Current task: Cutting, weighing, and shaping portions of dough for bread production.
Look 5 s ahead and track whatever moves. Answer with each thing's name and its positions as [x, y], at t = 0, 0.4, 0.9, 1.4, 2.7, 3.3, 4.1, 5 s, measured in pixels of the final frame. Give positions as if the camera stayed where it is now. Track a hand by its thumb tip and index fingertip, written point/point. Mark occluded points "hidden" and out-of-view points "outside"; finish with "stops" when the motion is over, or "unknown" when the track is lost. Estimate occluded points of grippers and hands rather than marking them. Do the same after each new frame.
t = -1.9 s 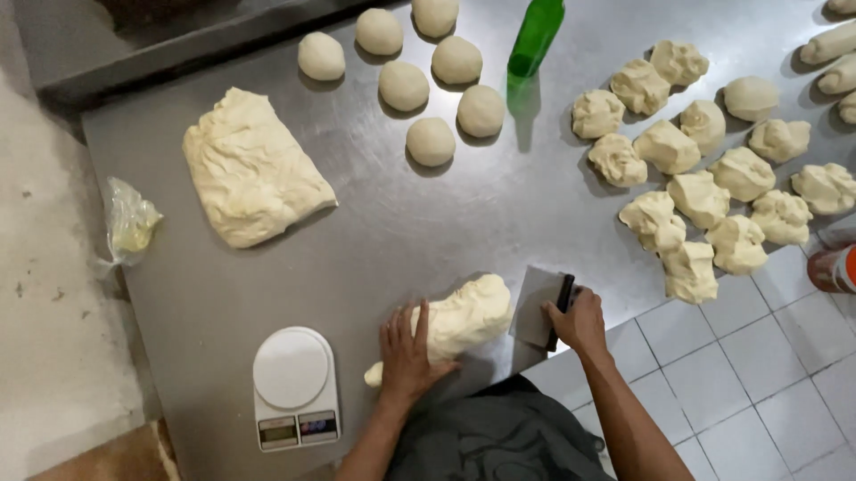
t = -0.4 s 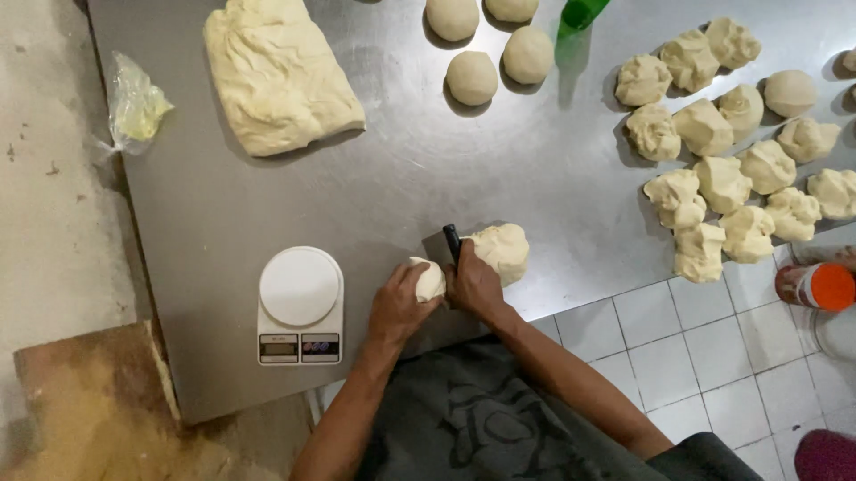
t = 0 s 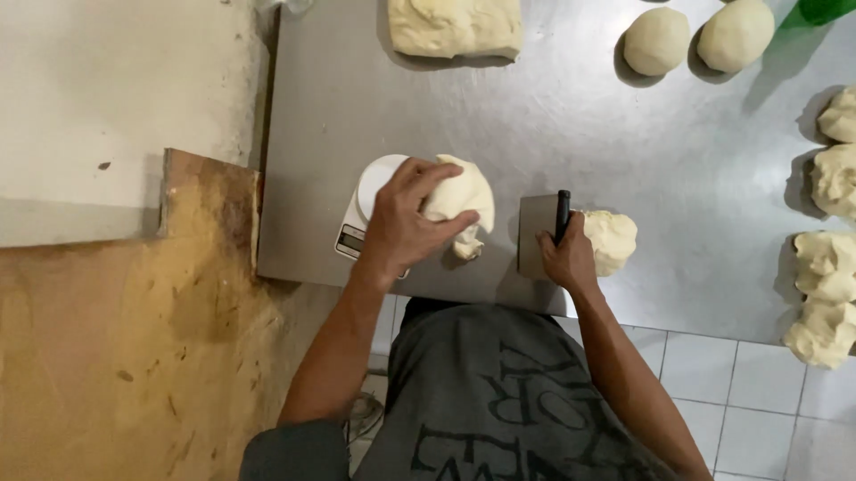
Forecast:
metal dough scraper with black handle: [543, 235] [546, 239] [549, 233] [543, 237] [522, 248] [513, 245] [496, 242] [554, 239]
dough portion: [457, 196] [411, 193] [389, 189] [389, 189] [389, 189] [389, 189] [389, 189] [452, 189]
small dough scrap: [467, 247] [467, 247] [478, 243] [502, 240] [487, 245] [483, 230] hidden hidden
left hand: [477, 217]/[460, 169] [417, 215]/[406, 163] [476, 254]/[482, 237] [486, 247]/[495, 215] [474, 255]/[486, 235] [477, 241]/[478, 226] [466, 236]/[470, 220] [444, 200]/[437, 180]
right hand: [540, 232]/[566, 220] [542, 236]/[566, 223] [553, 232]/[560, 220] [537, 238]/[561, 228] [519, 243]/[529, 228] [511, 237]/[520, 229] [497, 235]/[515, 221] [529, 258]/[551, 244]

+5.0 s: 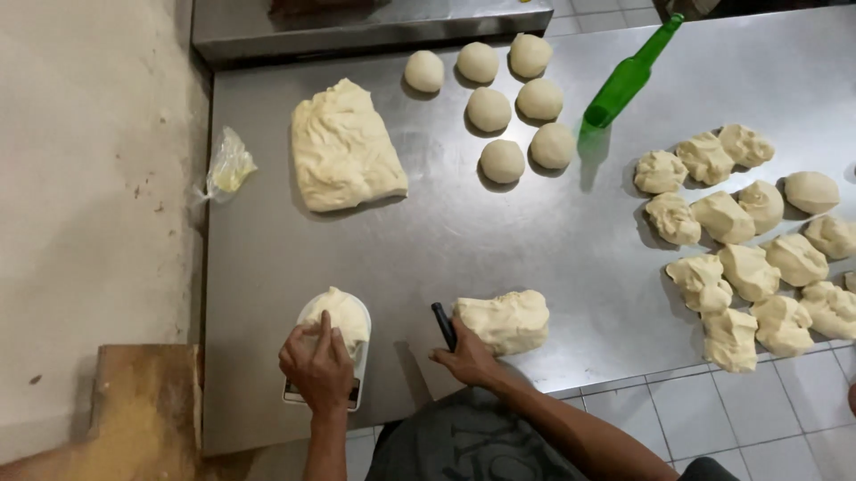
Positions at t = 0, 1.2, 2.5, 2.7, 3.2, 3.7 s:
metal dough scraper with black handle: [443, 329] [542, 296] [640, 352] stops
dough portion: [338, 318] [294, 297] [417, 297] [425, 288] [398, 303] [445, 314]
small dough scrap: hidden [375, 328] [434, 346] hidden hidden hidden
left hand: [336, 330]/[325, 315] [376, 332]/[372, 316] [366, 296]/[395, 280] [421, 304]/[418, 283] [411, 297]/[421, 287] [432, 307]/[430, 284]
right hand: [433, 353]/[448, 334] [542, 293]/[562, 288] [445, 275]/[442, 286] [457, 274]/[448, 291] [442, 322]/[439, 277] [457, 309]/[459, 315]

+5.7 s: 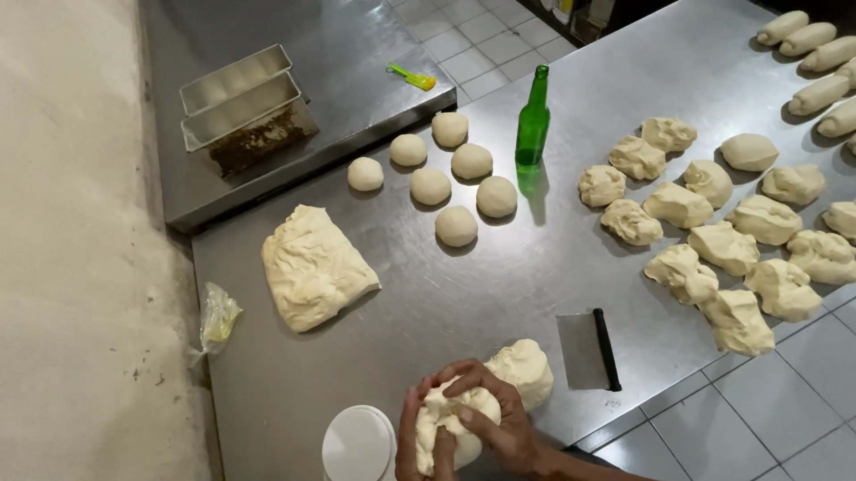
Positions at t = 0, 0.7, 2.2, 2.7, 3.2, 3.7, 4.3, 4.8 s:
metal dough scraper with black handle: [587, 350] [587, 350] [587, 350] [559, 343] [504, 370] [483, 379] [490, 388] [483, 403]
dough log being divided: [520, 371] [520, 371] [520, 371] [486, 380] [499, 389] [505, 364] stops
dough portion: [452, 422] [436, 414] [351, 269] stops
dough portion: hidden hidden hidden hidden hidden [460, 397] [332, 478] outside
small dough scrap: [430, 443] [430, 443] [430, 443] [430, 443] [430, 443] [430, 443] [430, 443] [442, 458]
left hand: [441, 466]/[426, 422] [453, 409]/[428, 377] [471, 424]/[456, 409] [524, 430]/[475, 363] [521, 431]/[484, 384] [511, 431]/[482, 395] outside/[359, 447] [451, 462]/[443, 441]
right hand: [462, 411]/[451, 400] [489, 429]/[427, 356] [428, 273]/[424, 251] [577, 339]/[591, 323] [528, 388]/[530, 362] [505, 395]/[511, 377] [503, 391]/[513, 368] [497, 393]/[502, 378]

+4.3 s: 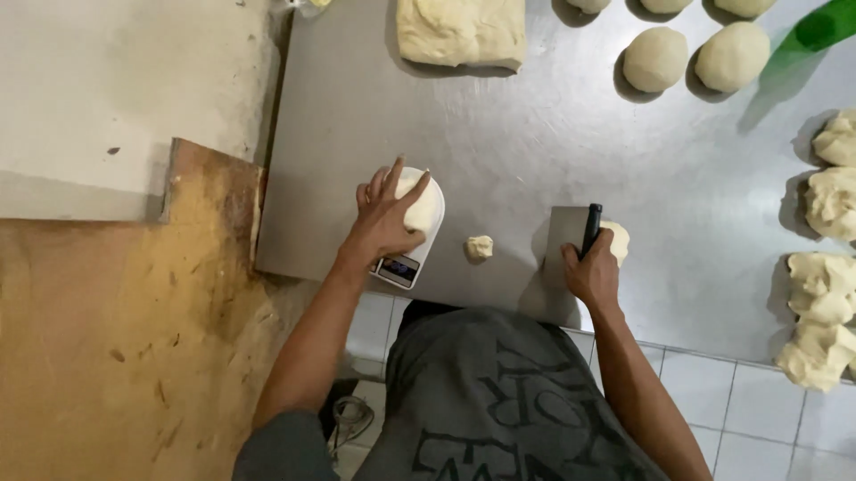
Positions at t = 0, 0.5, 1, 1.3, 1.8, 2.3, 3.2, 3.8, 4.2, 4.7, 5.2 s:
metal dough scraper with black handle: [572, 243] [563, 251] [560, 238] [545, 244] [558, 233] [571, 245] [394, 199] [379, 172] [453, 138] [547, 216] [419, 204]
dough log being divided: [614, 242] [614, 242] [614, 242] [614, 242] [614, 242] [614, 242] [614, 242] [614, 242] [544, 240] [534, 228] [535, 243]
dough portion: [420, 204] [358, 188] [358, 188] [358, 188] [358, 188] [358, 188] [335, 194] [303, 198] [303, 198] [303, 198] [355, 190]
small dough scrap: [479, 247] [481, 246] [508, 239] [437, 198] hidden hidden hidden hidden hidden hidden hidden
left hand: [418, 240]/[428, 178] [477, 250]/[486, 232] [491, 252]/[511, 233] [423, 210]/[427, 189] [522, 269]/[515, 242] [532, 253]/[530, 239] [378, 198]/[370, 183] [399, 243]/[406, 232] [534, 273]/[539, 268] [539, 259]/[531, 251] [364, 169]/[359, 155]
right hand: [564, 246]/[594, 240] [565, 247]/[578, 239] [566, 233]/[578, 227] [550, 240]/[559, 233] [567, 230]/[577, 224] [574, 247]/[595, 243] [409, 205]/[425, 177] [393, 187]/[412, 168] [487, 137]/[507, 112] [563, 214]/[579, 197] [429, 204]/[449, 188]

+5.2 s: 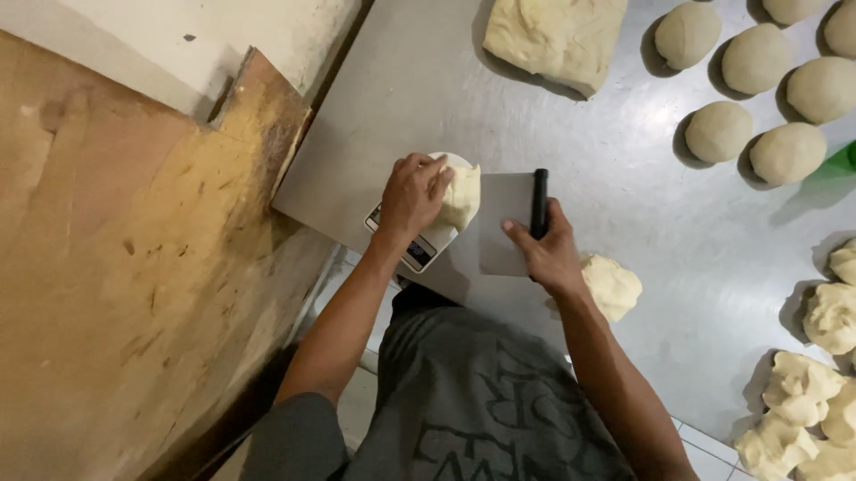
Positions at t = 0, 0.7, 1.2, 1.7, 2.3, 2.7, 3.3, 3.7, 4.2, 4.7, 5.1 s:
metal dough scraper with black handle: [512, 222] [469, 181] [708, 269] [677, 324] [539, 238] [484, 216] [702, 287] [674, 340] [672, 332] [733, 368] [733, 368]
dough log being divided: [609, 286] [609, 286] [598, 278] [619, 288] [619, 288] [619, 288] [621, 307] [630, 308] stops
dough portion: [457, 192] [442, 184] [442, 184] [442, 184] [458, 190] [447, 195] [460, 204] [460, 204] [462, 205] [469, 204] [557, 232]
left hand: [449, 172]/[446, 158] [492, 216]/[490, 208] [594, 301]/[596, 294] [579, 310]/[600, 297] [458, 196]/[444, 187] [454, 203]/[450, 199] [602, 337]/[603, 329] [585, 334]/[594, 320] [465, 248]/[467, 183] [454, 173]/[453, 176] [475, 192]/[493, 183]
right hand: [507, 222]/[526, 212] [465, 209]/[489, 199] [704, 264]/[728, 257] [677, 321]/[694, 322] [530, 242]/[554, 237] [486, 224]/[506, 202] [691, 284]/[709, 282] [671, 337]/[691, 336] [672, 334]/[724, 335] [485, 225]/[503, 183] [547, 201]/[551, 211]

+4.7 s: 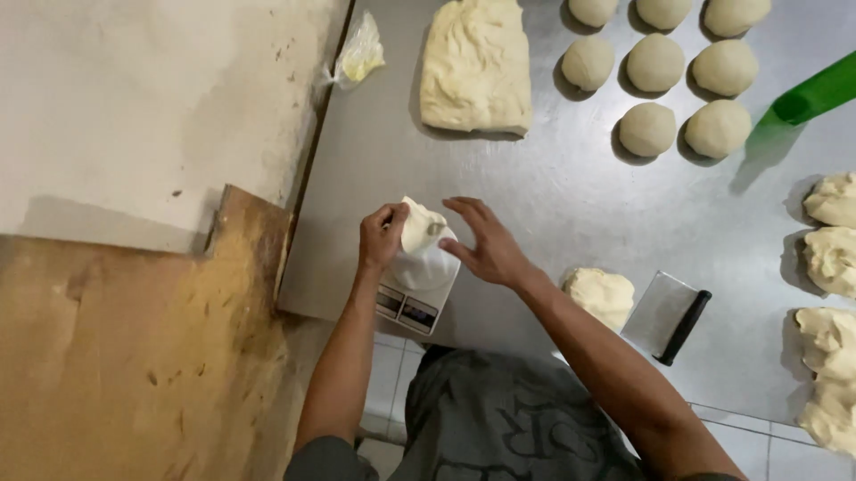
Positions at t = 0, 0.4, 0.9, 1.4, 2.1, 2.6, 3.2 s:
dough portion: [420, 227] [497, 230] [555, 262] [572, 262] [570, 186] [692, 239] [628, 236]
left hand: [407, 205]/[408, 208] [428, 217]/[445, 205] [493, 217]/[519, 233] [515, 230]/[514, 247] [461, 182]/[484, 180] [538, 279]/[536, 176] [551, 290]/[549, 207]
right hand: [442, 242]/[448, 202] [492, 207]/[500, 216] [535, 237]/[520, 241] [540, 235]/[535, 235] [526, 213]/[585, 158] [574, 235]/[608, 187] [562, 213]/[559, 207]

